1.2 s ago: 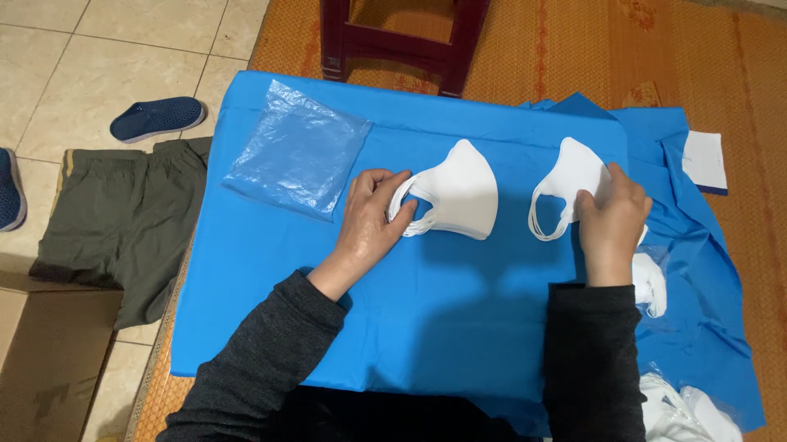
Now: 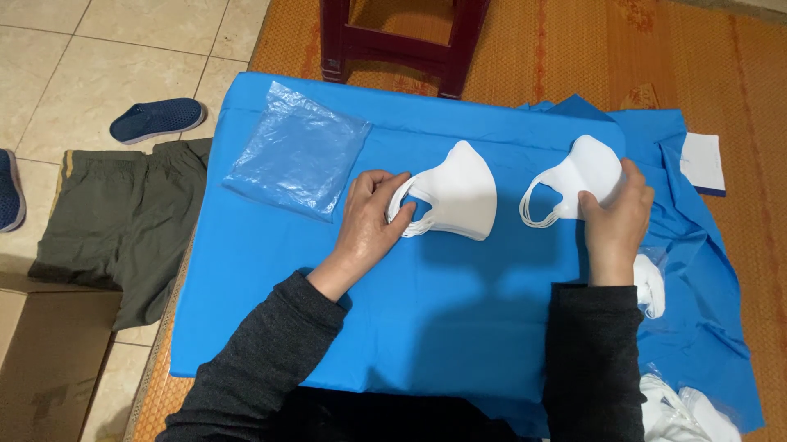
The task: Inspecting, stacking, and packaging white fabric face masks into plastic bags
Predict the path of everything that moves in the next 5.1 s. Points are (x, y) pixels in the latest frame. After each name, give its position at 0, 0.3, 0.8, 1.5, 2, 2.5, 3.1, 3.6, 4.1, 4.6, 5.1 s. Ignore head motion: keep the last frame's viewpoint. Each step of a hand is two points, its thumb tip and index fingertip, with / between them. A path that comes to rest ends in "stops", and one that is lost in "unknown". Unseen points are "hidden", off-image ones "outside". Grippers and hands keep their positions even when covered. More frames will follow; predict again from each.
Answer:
white fabric face mask: (588, 176) (587, 176) (585, 182) (537, 203) (474, 179) (465, 184) stops
left hand: (409, 205)/(406, 176) (409, 205)/(406, 175) (409, 205)/(406, 175) (424, 248)/(420, 165) (407, 200)/(406, 163) (401, 197)/(406, 169) (409, 203)/(406, 171) stops
right hand: (582, 195)/(629, 161) (582, 197)/(621, 163) (612, 187)/(612, 182) (564, 207)/(568, 215) (508, 189)/(515, 159) (498, 193)/(496, 168) (484, 196)/(480, 178) (595, 191)/(623, 166) (590, 198)/(635, 170) (593, 199)/(603, 188) (592, 196)/(628, 178)

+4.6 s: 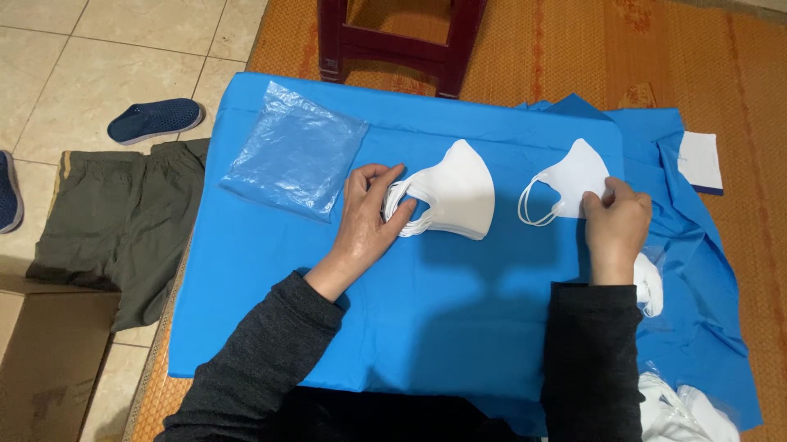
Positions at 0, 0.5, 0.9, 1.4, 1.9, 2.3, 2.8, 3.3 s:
white fabric face mask: (579, 180) (582, 180) (582, 175) (525, 194) (484, 186) (465, 186) stops
left hand: (411, 202)/(400, 166) (411, 202)/(400, 166) (409, 203)/(400, 167) (436, 240)/(423, 170) (412, 209)/(404, 160) (401, 197)/(403, 164) (400, 197)/(403, 165) (407, 198)/(403, 165)
right hand: (591, 198)/(602, 186) (591, 195)/(626, 176) (597, 188)/(609, 174) (548, 207)/(574, 173) (527, 195)/(524, 174) (499, 198)/(495, 179) (493, 197)/(486, 180) (489, 197)/(483, 178)

